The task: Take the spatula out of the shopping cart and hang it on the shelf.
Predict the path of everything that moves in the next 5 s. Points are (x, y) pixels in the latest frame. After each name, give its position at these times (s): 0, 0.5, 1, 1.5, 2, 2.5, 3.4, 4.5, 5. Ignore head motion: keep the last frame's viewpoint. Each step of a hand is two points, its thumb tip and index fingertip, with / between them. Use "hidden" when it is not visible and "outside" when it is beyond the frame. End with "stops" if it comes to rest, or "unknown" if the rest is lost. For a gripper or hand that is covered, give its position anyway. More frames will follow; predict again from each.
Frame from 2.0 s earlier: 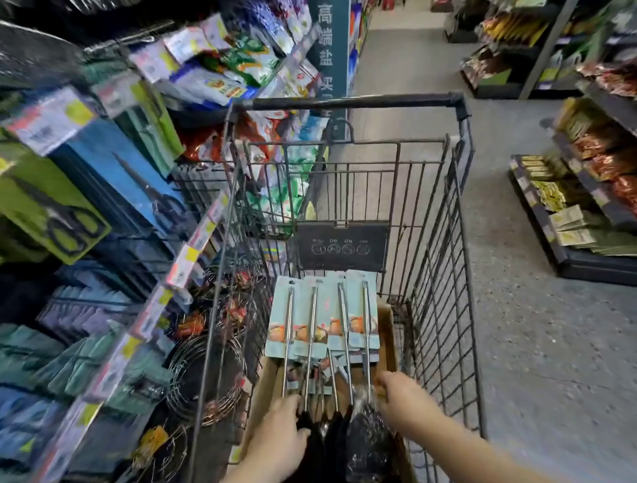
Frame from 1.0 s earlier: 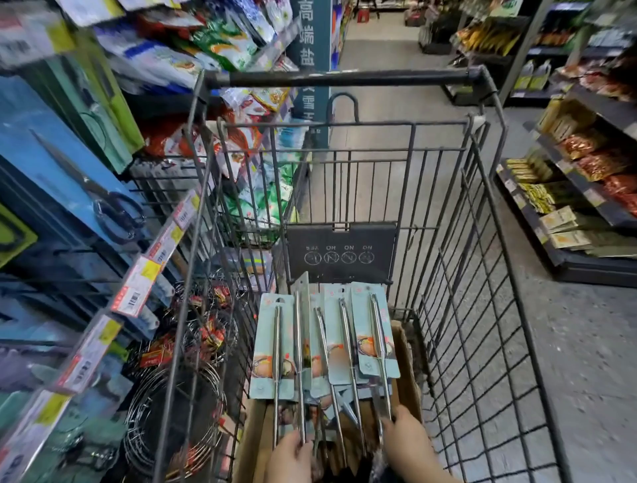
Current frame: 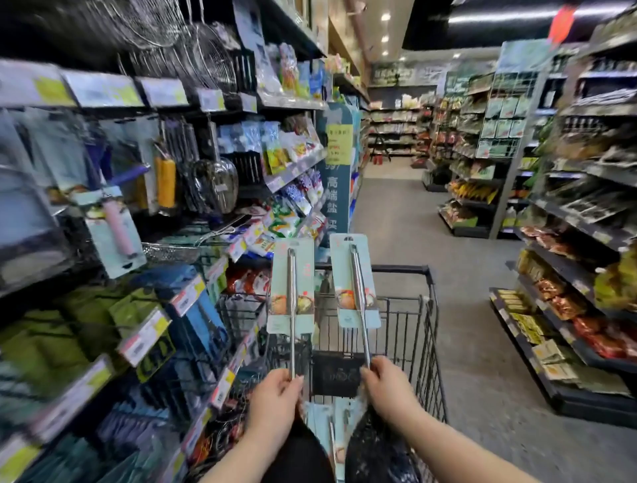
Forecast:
plastic-wrapped black spatula with blue card: (367, 364) (324, 393) hidden hidden hidden hidden hidden hidden hidden
black spatula with steel handle and blue card: (293, 370) (216, 481) hidden hidden hidden hidden hidden hidden hidden
left hand: (300, 377)/(298, 386) outside unknown
right hand: (361, 366)/(360, 363) (318, 402)/(316, 404) unknown

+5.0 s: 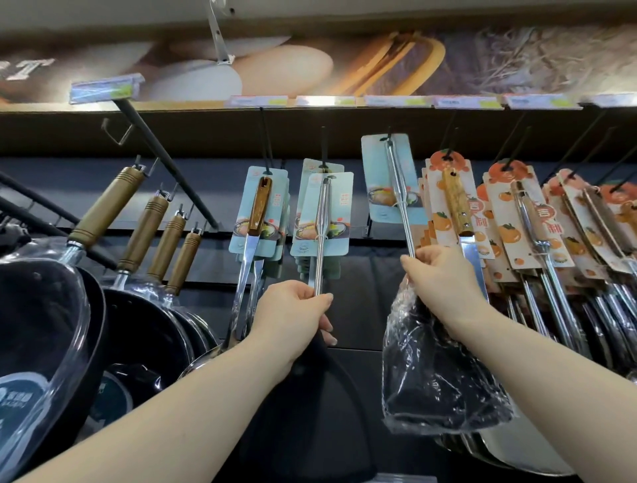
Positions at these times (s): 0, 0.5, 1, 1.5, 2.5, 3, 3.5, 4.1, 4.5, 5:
plastic-wrapped black spatula with blue card: (415, 277) (398, 294) (377, 318) (383, 319) (383, 319) (383, 319) (383, 319) hidden hidden hidden
black spatula with steel handle and blue card: (317, 304) (324, 299) (326, 293) (367, 296) (400, 268) (400, 260) (406, 282) (388, 312) (377, 316) (370, 316)
left hand: (327, 294)/(328, 304) (334, 289)/(333, 299) (336, 282)/(335, 293) (378, 298)/(379, 309) (409, 310)/(410, 317) (408, 301)/(407, 305) (416, 318)/(414, 328) (384, 342)/(373, 321) (379, 340)/(370, 317) (375, 318)/(361, 296)
right hand: (404, 255)/(417, 276) (383, 275)/(390, 282) (367, 309)/(379, 316) (357, 261)/(359, 290) (387, 229)/(384, 244) (388, 222)/(384, 241) (398, 241)/(389, 257) (378, 286)/(378, 296) (368, 297)/(369, 305) (381, 296)/(377, 284)

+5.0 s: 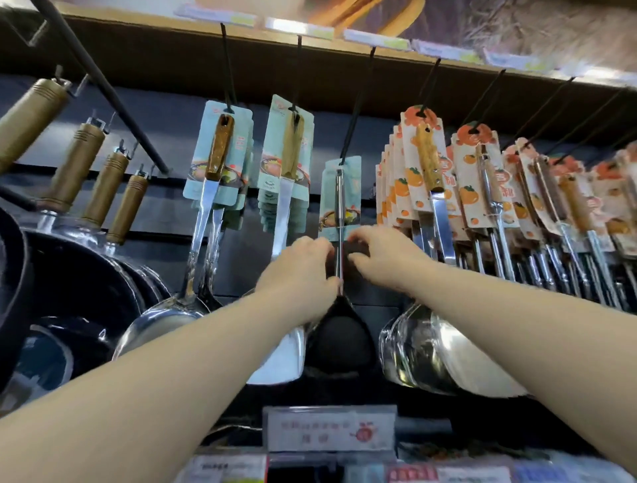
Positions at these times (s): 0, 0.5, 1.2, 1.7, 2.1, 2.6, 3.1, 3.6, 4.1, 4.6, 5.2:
left hand: (343, 272)/(330, 251) (574, 358)/(530, 310) unknown
right hand: (349, 251)/(345, 240) (589, 342)/(572, 300) unknown

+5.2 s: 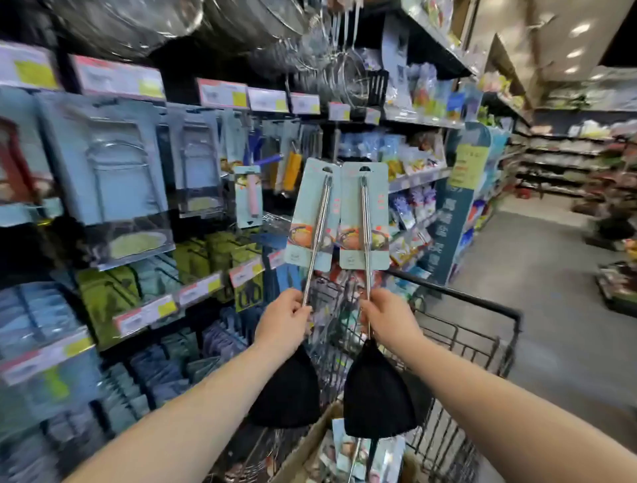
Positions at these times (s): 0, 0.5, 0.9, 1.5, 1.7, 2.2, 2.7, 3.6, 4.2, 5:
black spatula with steel handle and blue card: (368, 299) outside hidden hidden hidden hidden hidden hidden hidden hidden
left hand: (307, 302)/(305, 299) outside unknown
right hand: (361, 300)/(362, 313) outside unknown

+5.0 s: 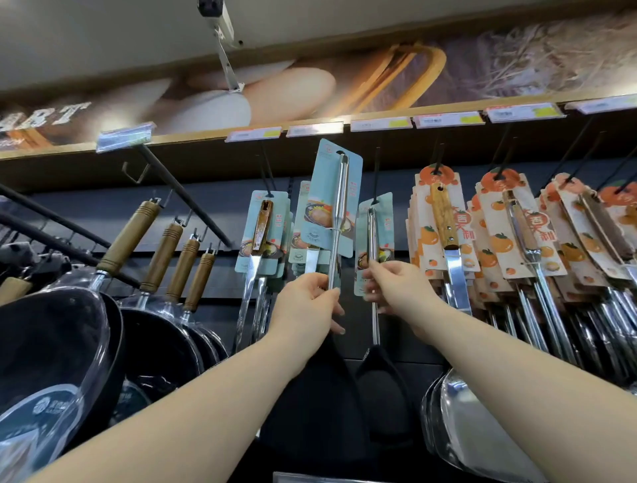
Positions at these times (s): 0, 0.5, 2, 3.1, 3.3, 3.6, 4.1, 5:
black spatula with steel handle and blue card: (329, 294) (375, 294) (385, 281) (373, 311) (368, 312) (368, 312) hidden hidden
left hand: (333, 286)/(336, 276) (393, 299)/(383, 310) (391, 305)/(397, 302) (353, 320)/(347, 313) (354, 320)/(347, 312) (411, 343)/(400, 333) unknown
right hand: (366, 260)/(357, 277) (365, 260)/(369, 276) (380, 246)/(380, 259) (366, 291)/(376, 299) (369, 288)/(374, 279) (415, 313)/(420, 313) unknown

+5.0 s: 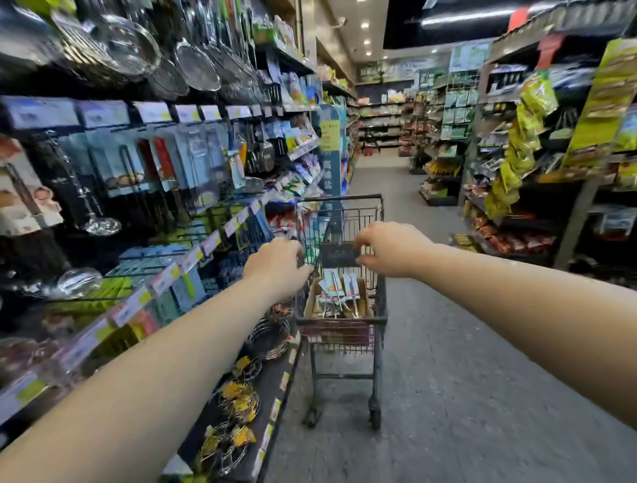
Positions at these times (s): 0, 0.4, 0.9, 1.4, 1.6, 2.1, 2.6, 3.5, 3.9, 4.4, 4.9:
black spatula with steel handle and blue card: (339, 299) (339, 299) (339, 299) (339, 299) (339, 299) (340, 299) (339, 293) (324, 188) (292, 172) (134, 174) hidden
left hand: (313, 262)/(299, 257) (312, 253)/(306, 249) (323, 261)/(318, 261) (335, 280)/(331, 280) (338, 287)/(334, 286) (336, 301)/(333, 300) (335, 299)/(330, 300) (324, 211)/(324, 213) (298, 200)/(298, 202) (173, 242)/(159, 245) unknown
right hand: (354, 256)/(353, 245) (355, 246)/(357, 241) (366, 247)/(364, 246) (360, 267)/(358, 269) (353, 276)/(351, 279) (340, 296)/(340, 297) (338, 290)/(338, 292) (319, 183)/(323, 185) (286, 166)/(286, 164) (128, 149)/(115, 148) unknown

